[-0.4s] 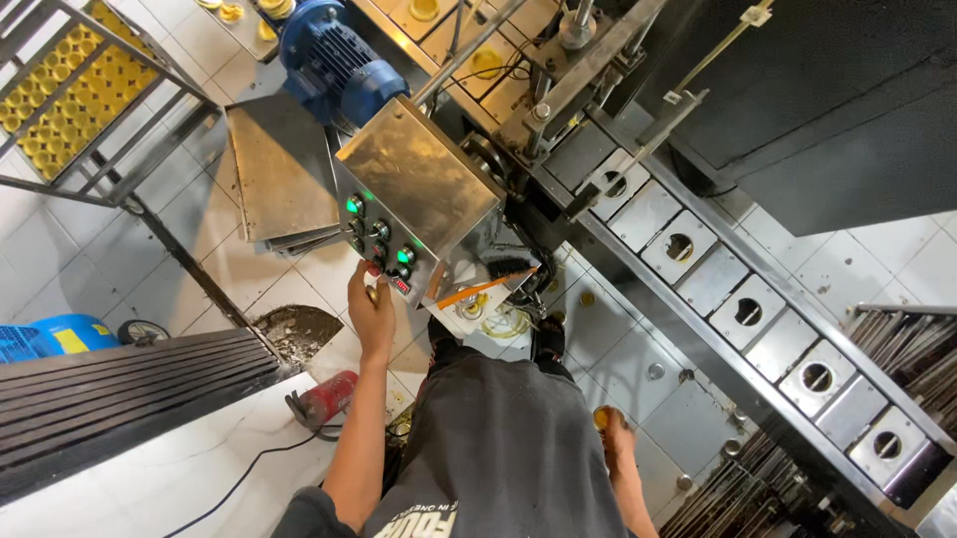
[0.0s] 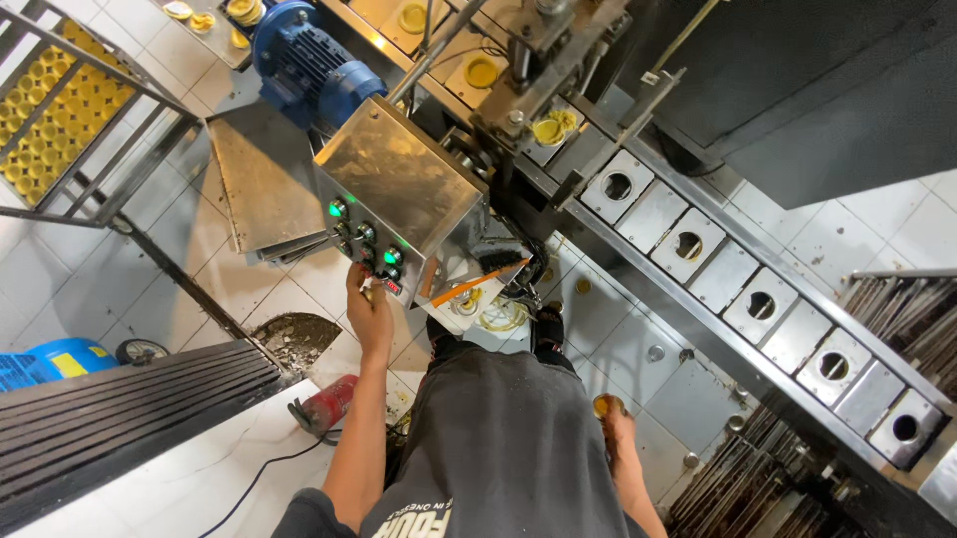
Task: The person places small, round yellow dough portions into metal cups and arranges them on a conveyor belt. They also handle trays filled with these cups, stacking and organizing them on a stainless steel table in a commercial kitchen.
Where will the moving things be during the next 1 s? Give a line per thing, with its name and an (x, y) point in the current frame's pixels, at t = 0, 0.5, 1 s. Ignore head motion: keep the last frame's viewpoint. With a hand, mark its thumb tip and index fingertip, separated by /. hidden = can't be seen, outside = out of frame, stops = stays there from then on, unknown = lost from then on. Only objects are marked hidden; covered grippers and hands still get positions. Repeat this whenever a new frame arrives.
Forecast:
small metal cup: (368, 294) (339, 280) (345, 256)
left hand: (372, 289)/(354, 269) (352, 268)/(330, 249) (365, 243)/(359, 234)

